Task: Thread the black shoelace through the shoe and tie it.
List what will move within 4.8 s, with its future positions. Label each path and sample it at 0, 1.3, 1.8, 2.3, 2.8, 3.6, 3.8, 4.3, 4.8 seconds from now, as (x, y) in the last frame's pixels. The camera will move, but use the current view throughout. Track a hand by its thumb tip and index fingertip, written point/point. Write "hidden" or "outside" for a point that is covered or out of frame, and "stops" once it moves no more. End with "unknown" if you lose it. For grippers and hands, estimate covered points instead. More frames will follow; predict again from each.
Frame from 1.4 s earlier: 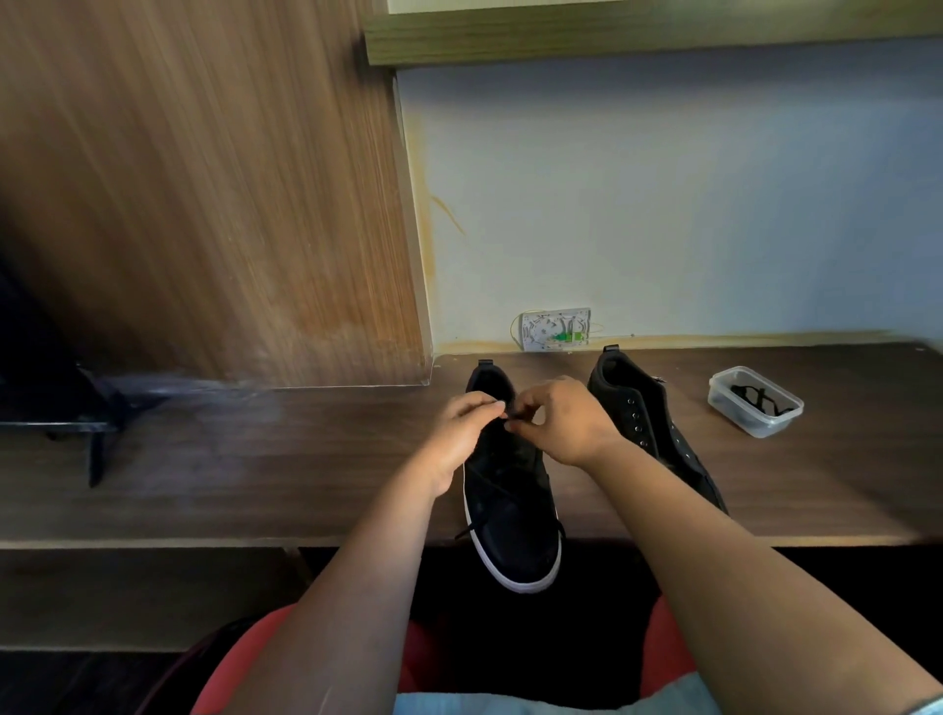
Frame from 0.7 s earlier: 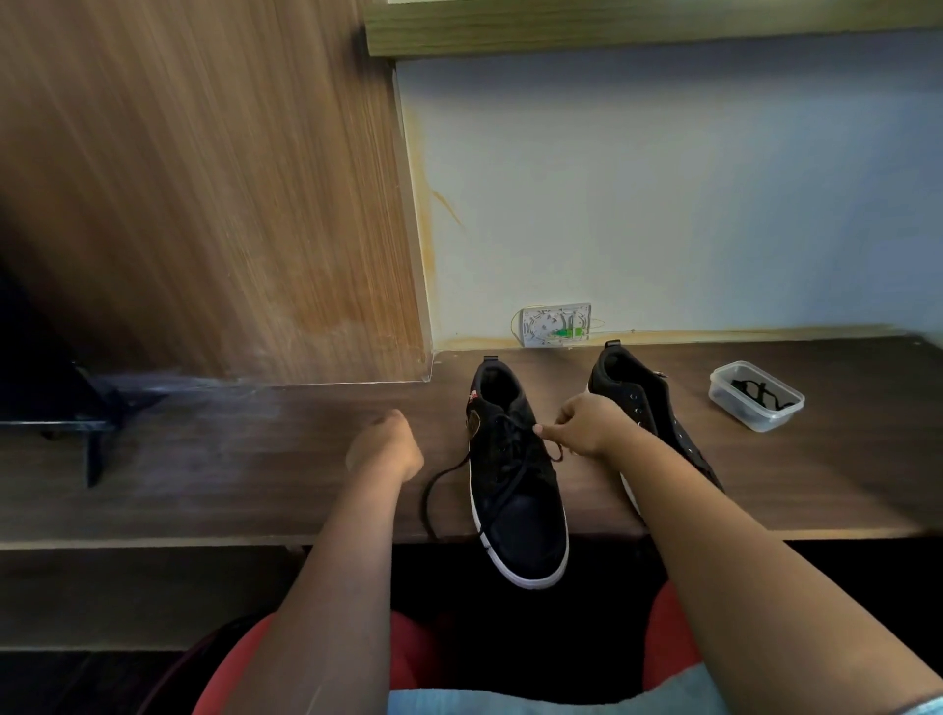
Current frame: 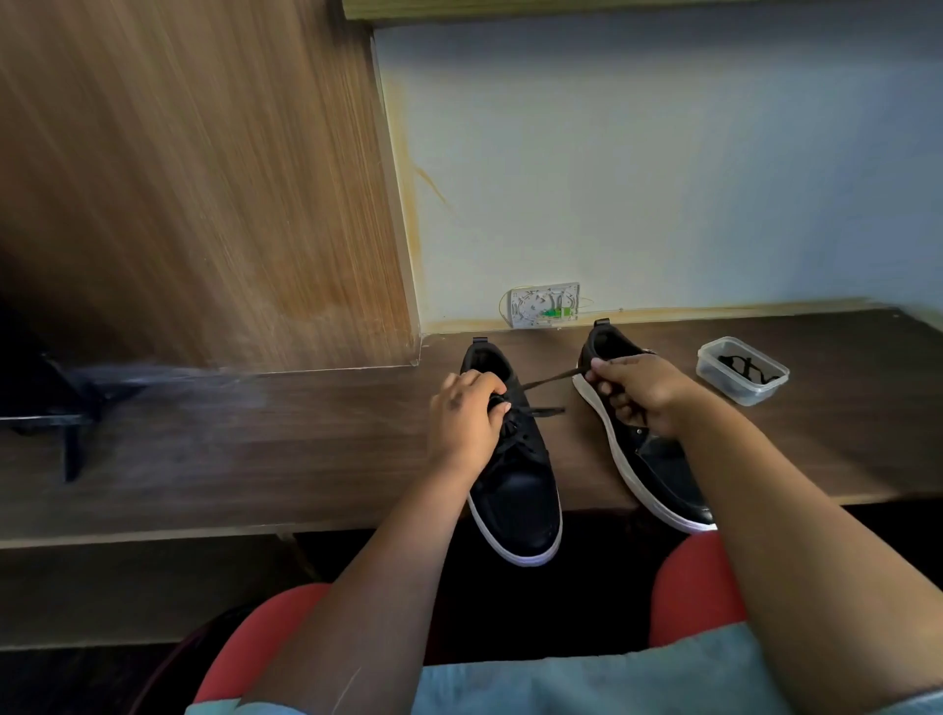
black shoelace: (528, 404) (512, 402) (508, 399) (506, 400) (503, 399) (501, 419) (497, 419) (514, 432) (519, 433)
left hand: (502, 400)/(500, 389) (491, 398)/(496, 392) (488, 400)/(490, 394) (491, 400)/(495, 396) (487, 399)/(492, 398) (494, 404)/(495, 403) (492, 407)/(496, 403) (494, 406)/(495, 408) (498, 387)/(502, 390)
right hand: (592, 365)/(586, 381) (515, 384)/(509, 383) (516, 381)/(506, 381) (516, 390)/(507, 389) (508, 392)/(495, 387) (494, 429)/(514, 423) (488, 424)/(508, 421) (562, 489)/(578, 474) (560, 491)/(573, 489)

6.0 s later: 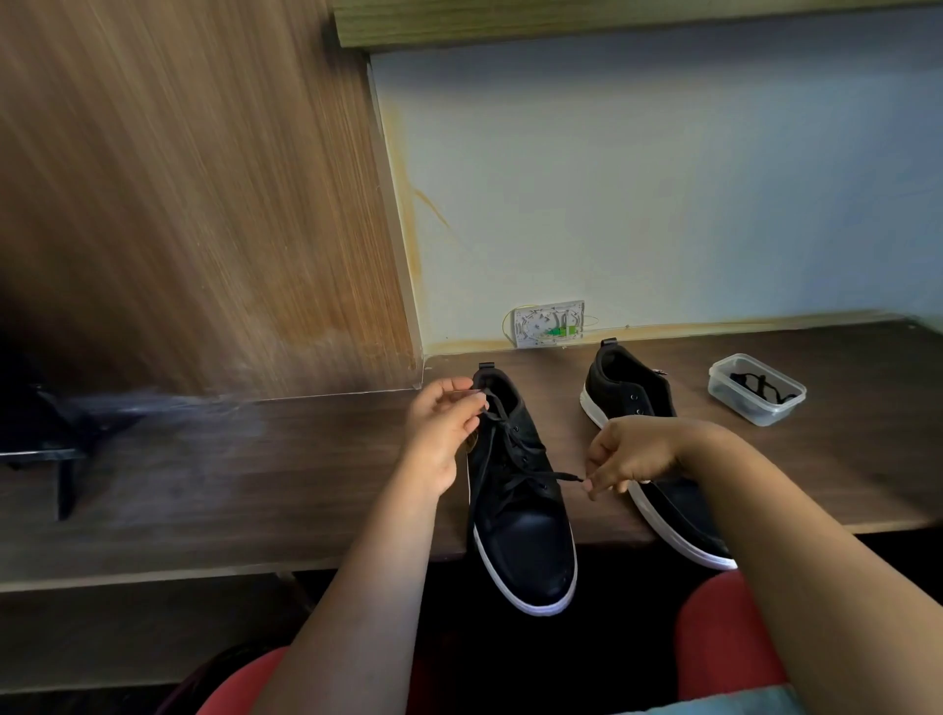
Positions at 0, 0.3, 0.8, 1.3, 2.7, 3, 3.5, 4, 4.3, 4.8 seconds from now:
black shoelace: (519, 458) (518, 456) (519, 456) (518, 453) (496, 415) (495, 411) (493, 415) (508, 424) (511, 429) (522, 439)
left hand: (484, 402)/(475, 386) (474, 402)/(482, 394) (487, 406)/(476, 392) (470, 408)/(475, 411) (482, 399)/(480, 397) (480, 409)/(475, 400) (477, 396)/(476, 394) (489, 398)/(488, 396) (479, 391)/(476, 391) (508, 429)/(501, 418)
right hand: (583, 491)/(593, 495) (579, 491)/(587, 495) (576, 490)/(590, 493) (577, 483)/(588, 487) (487, 401)/(488, 406) (500, 403)/(508, 401) (491, 413)/(495, 406) (510, 399)/(513, 386) (567, 377)/(542, 382) (552, 384)/(528, 406)

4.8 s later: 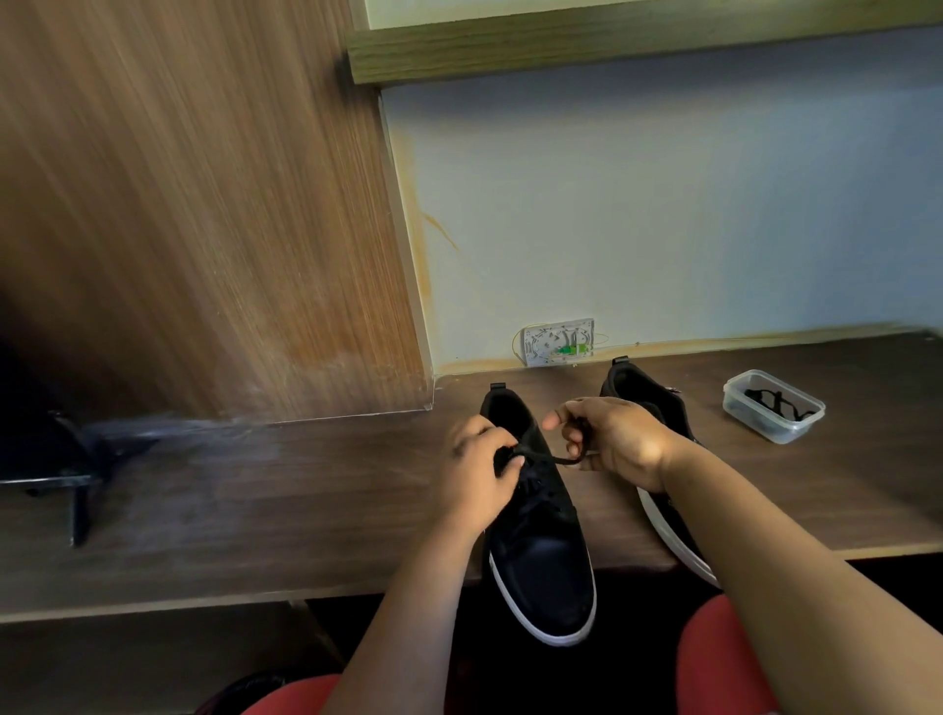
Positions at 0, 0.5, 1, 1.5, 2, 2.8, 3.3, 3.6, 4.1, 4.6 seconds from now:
black shoelace: (536, 461) (536, 467) (531, 464) (519, 466) (518, 457) (518, 458) (518, 452) (517, 453) (515, 458) (522, 461)
left hand: (522, 451)/(514, 439) (509, 451)/(506, 441) (513, 448)/(512, 448) (508, 444)/(518, 450) (510, 448)/(511, 448) (504, 443)/(510, 448) (507, 445)/(510, 443) (502, 444)/(509, 440) (462, 440)/(471, 443) (490, 455)/(486, 441)
right hand: (566, 405)/(542, 428) (563, 423)/(552, 457) (535, 442)/(519, 445) (524, 459)/(526, 460) (520, 457)/(527, 447) (507, 454)/(521, 449) (530, 446)/(535, 433) (524, 456)/(534, 433) (539, 461)/(540, 452) (550, 455)/(546, 442)

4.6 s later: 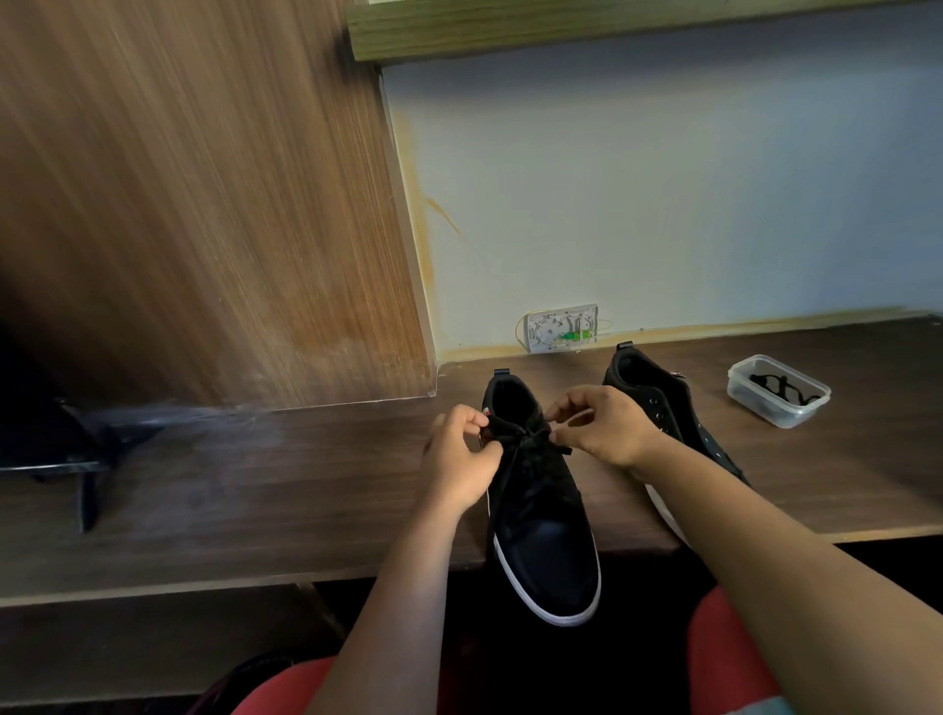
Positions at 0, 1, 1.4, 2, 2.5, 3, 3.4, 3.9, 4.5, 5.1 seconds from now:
left hand: (495, 440)/(490, 426) (507, 440)/(507, 439) (515, 441)/(514, 436) (520, 441)/(516, 438) (508, 436)/(515, 432) (502, 436)/(506, 433) (489, 440)/(494, 441) (489, 437)/(494, 440) (493, 396)/(509, 378) (470, 401)/(474, 401)
right hand: (554, 439)/(550, 426) (541, 440)/(540, 427) (538, 444)/(528, 431) (532, 435)/(528, 435) (531, 433)/(528, 438) (532, 440)/(529, 431) (547, 437)/(553, 435) (541, 447)/(547, 444) (495, 422)/(493, 439) (524, 406)/(527, 433)

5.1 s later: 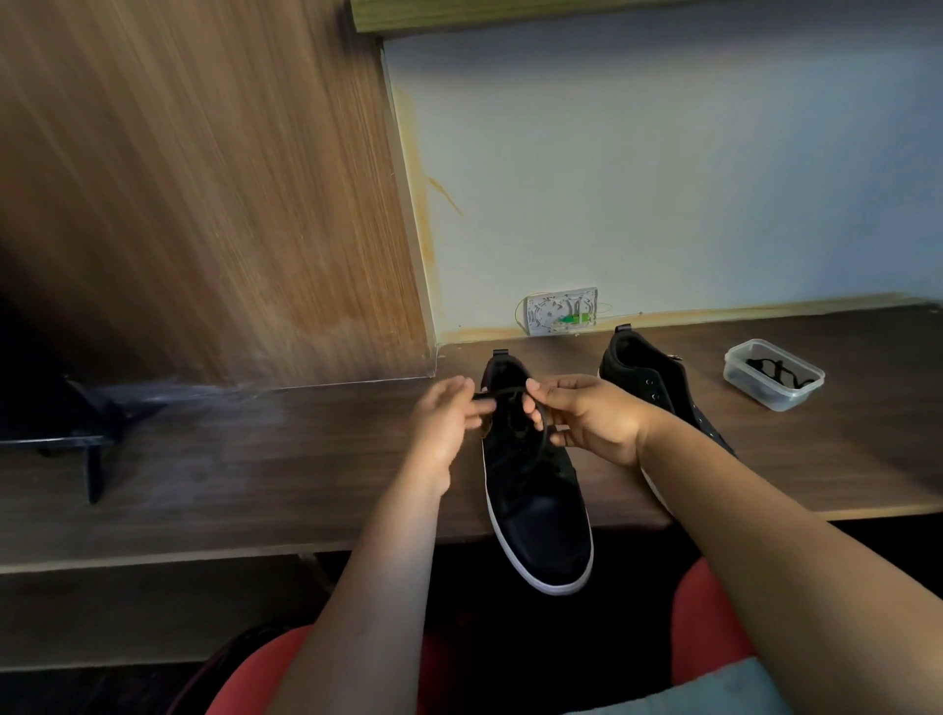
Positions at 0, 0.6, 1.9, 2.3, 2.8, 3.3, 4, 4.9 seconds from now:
left hand: (469, 378)/(473, 379) (424, 355)/(438, 365) (505, 409)/(511, 398) (505, 416)/(510, 402) (508, 412)/(513, 405) (501, 413)/(505, 411) (500, 416)/(506, 411) (474, 408)/(478, 404)
right hand: (523, 384)/(525, 410) (531, 377)/(531, 402) (521, 400)/(521, 386) (539, 391)/(526, 373) (524, 404)/(520, 389) (514, 412)/(518, 413) (514, 424)/(527, 434) (601, 386)/(616, 389)

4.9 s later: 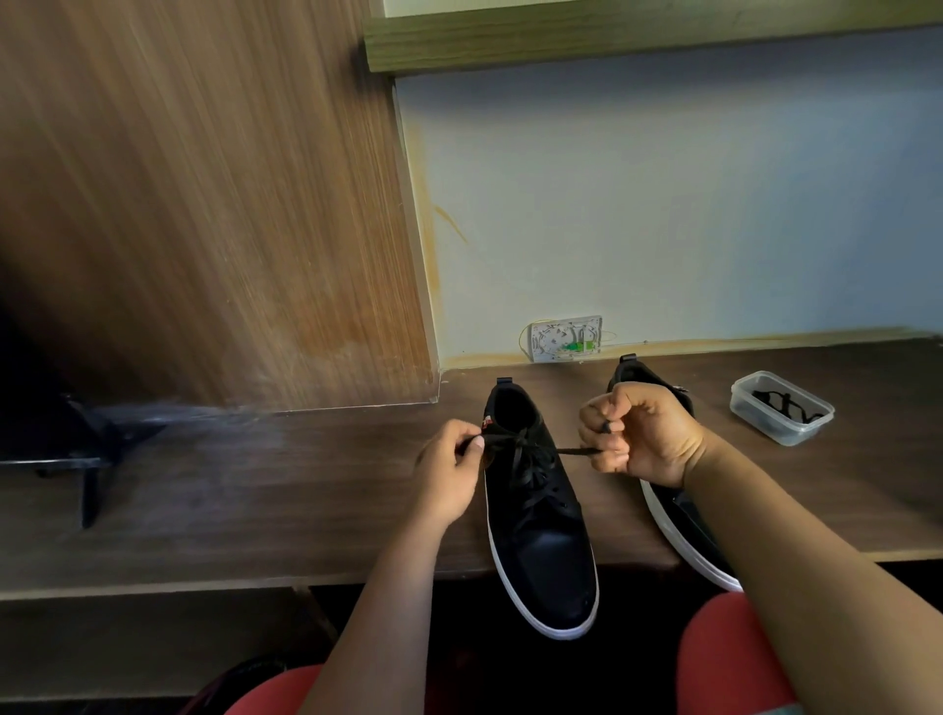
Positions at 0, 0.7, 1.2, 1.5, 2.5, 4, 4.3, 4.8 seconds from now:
left hand: (477, 438)/(481, 433) (473, 437)/(467, 418) (509, 446)/(513, 438) (509, 441)/(505, 442) (515, 449)/(511, 437) (513, 452)/(514, 439) (515, 450)/(514, 436) (511, 451)/(506, 433)
right hand: (607, 421)/(622, 425) (551, 447)/(539, 444) (531, 445)/(532, 444) (535, 435)/(536, 441) (517, 463)/(517, 430) (528, 463)/(525, 439) (523, 458)/(526, 440) (514, 460)/(514, 439)

